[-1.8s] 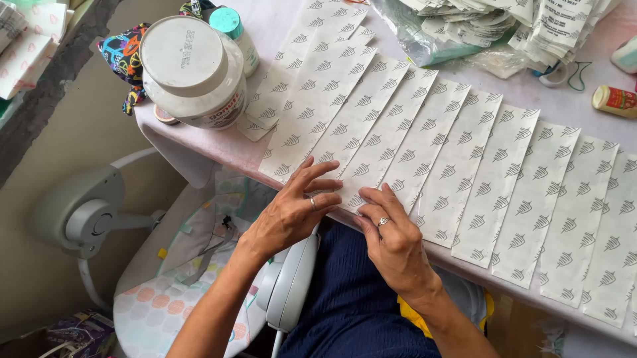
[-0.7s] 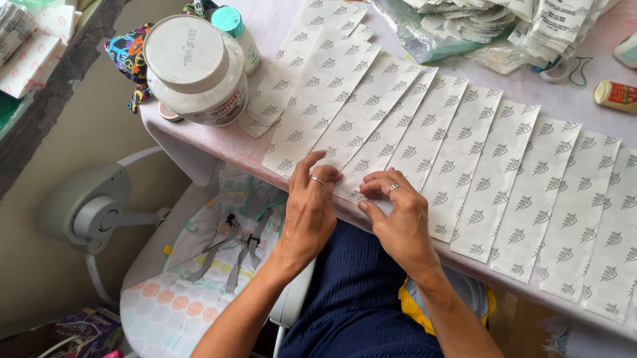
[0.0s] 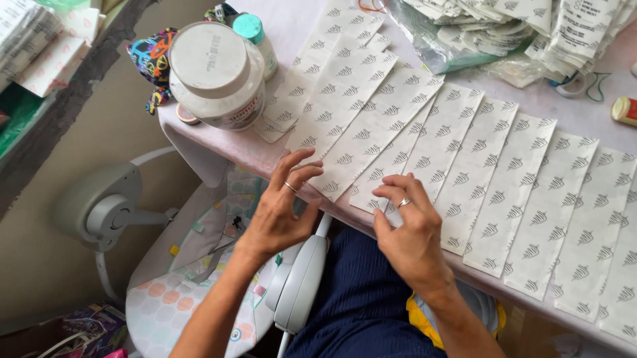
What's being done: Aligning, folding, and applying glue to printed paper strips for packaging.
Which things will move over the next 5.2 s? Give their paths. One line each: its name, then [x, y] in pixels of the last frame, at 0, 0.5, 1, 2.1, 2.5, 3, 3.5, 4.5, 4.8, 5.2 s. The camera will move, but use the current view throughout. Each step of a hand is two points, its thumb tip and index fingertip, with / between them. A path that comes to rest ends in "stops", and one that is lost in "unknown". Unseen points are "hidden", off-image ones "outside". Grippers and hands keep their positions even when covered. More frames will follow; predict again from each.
left hand: [322, 196]/[321, 172] [315, 189]/[321, 182] [321, 186]/[313, 187] [310, 174]/[315, 160] [276, 178]/[283, 161] [276, 169]/[275, 170] [284, 170]/[272, 156] [271, 157]/[264, 144] [268, 152]/[268, 150] [404, 280]/[401, 268]
right hand: [375, 208]/[376, 193] [332, 202]/[336, 192] [336, 192]/[343, 198] [339, 196]/[341, 183] [291, 186]/[295, 176] [293, 182]/[299, 184] [301, 180]/[307, 175] [297, 175]/[305, 169] [312, 187]/[315, 170] [443, 324]/[439, 308]

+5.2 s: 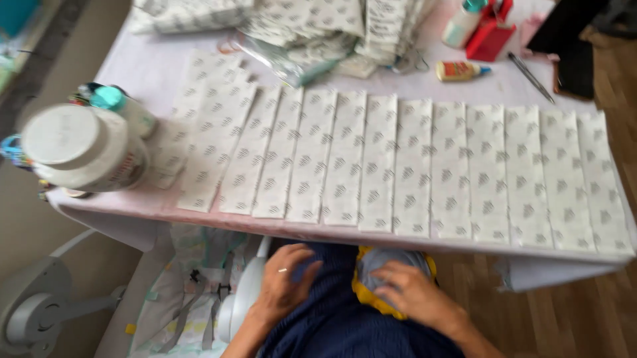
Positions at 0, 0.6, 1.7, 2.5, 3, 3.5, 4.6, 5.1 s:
stack of printed paper strips: [378, 161] [378, 161] [404, 165] [371, 161] [374, 156] [376, 159] [322, 138] [327, 148]
left hand: [318, 263]/[310, 253] [402, 281]/[394, 258] [257, 149]/[230, 116] [351, 138]/[307, 113] [385, 178]/[346, 122] [374, 143]/[334, 112] [305, 143]/[325, 137] [327, 154]/[319, 136]
right hand: [374, 290]/[370, 277] [403, 279]/[406, 262] [583, 197]/[613, 170] [456, 176]/[483, 157] [405, 176]/[434, 141] [401, 156]/[432, 112] [385, 168]/[380, 159] [406, 178]/[407, 168]

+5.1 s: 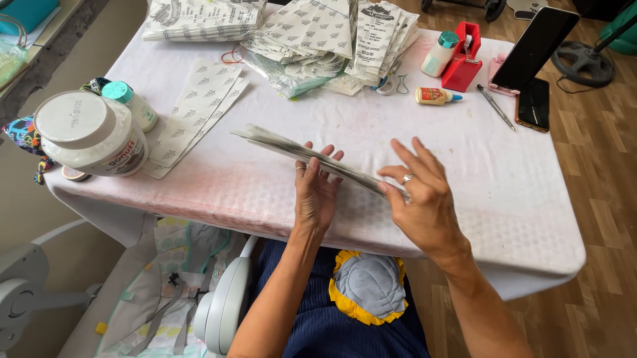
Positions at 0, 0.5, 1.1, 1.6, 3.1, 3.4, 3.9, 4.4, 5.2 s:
stack of printed paper strips: [317, 159] [329, 165] [362, 184] [370, 195] [366, 199] [363, 198] [369, 201] [366, 208] [362, 202]
left hand: [315, 158]/[310, 144] [342, 171]/[321, 159] [323, 196]/[293, 148] [328, 202]/[304, 156] [322, 212]/[305, 166] [324, 215]/[306, 167] [321, 213]/[302, 161] [324, 211]/[309, 163] [325, 204]/[306, 162]
right hand: [383, 181]/[384, 172] [385, 185]/[400, 170] [443, 183]/[451, 168] [457, 191]/[465, 179] [443, 205]/[447, 198] [451, 184]/[461, 168] [457, 192]/[460, 190] [483, 203]/[450, 166] [446, 212]/[446, 210]

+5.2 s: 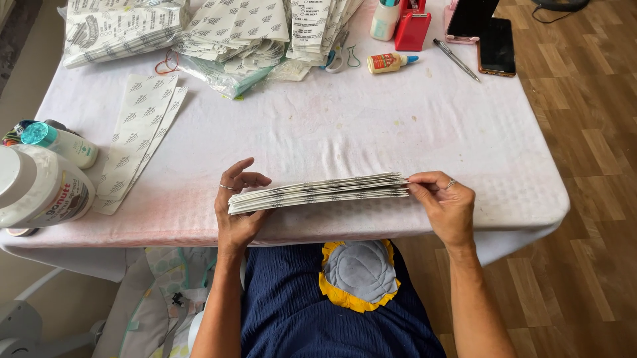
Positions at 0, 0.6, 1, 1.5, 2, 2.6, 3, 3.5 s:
stack of printed paper strips: [318, 192] [320, 191] [319, 189] [322, 183] [325, 193] [346, 311] hidden hidden
left hand: [281, 202]/[251, 162] [281, 201]/[252, 161] [281, 198]/[256, 162] [283, 200]/[259, 165] [282, 201]/[263, 172] [350, 346]/[335, 264] outside outside
right hand: [409, 183]/[409, 181] [410, 174]/[408, 172] [401, 204]/[400, 159] [384, 196]/[408, 145] [398, 198]/[396, 179] [406, 303]/[413, 268] unknown

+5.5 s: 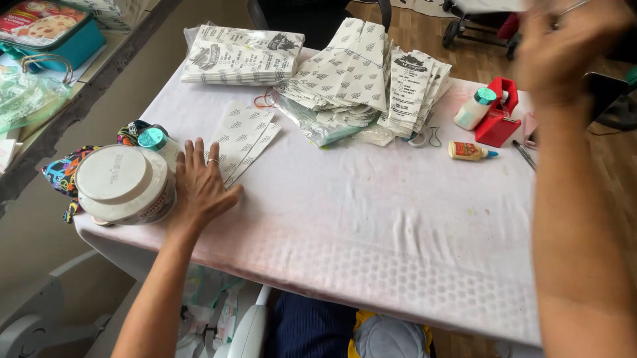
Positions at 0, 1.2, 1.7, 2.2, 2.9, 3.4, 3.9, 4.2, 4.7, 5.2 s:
printed white paper strip: [231, 142] [403, 237] [440, 232] [440, 240] [436, 238] [439, 242] [446, 238] stops
printed white paper strip: [251, 155] [301, 219] [377, 218] [378, 226] [378, 226] [377, 227] [392, 233] [393, 231] [392, 228] [391, 226]
left hand: [238, 187]/[216, 142] [324, 240]/[307, 222] [386, 251]/[391, 242] [434, 318]/[432, 309] [435, 311]/[429, 305] [388, 308]/[402, 301] [381, 309]/[386, 299] [383, 303]/[383, 302] [382, 299]/[385, 295] [384, 299]/[391, 282]

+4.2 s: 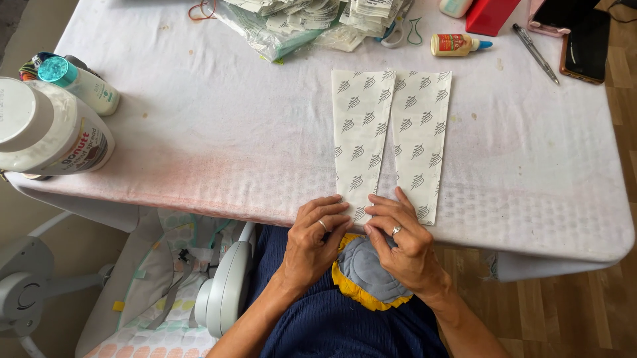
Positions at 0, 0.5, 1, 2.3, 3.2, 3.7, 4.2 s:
small glue bottle with blue tip: [456, 45] [456, 45] [456, 45] [461, 219] [490, 223] [459, 217] [472, 221]
left hand: [350, 222]/[349, 220] [350, 218]/[352, 213] [353, 218]/[360, 200] [409, 229]/[410, 210] stops
right hand: [365, 223]/[367, 225] [358, 218]/[368, 218] [448, 167]/[447, 159] [457, 225]/[474, 208] [487, 227]/[506, 214] [457, 219]/[470, 207] [468, 223]/[483, 213]

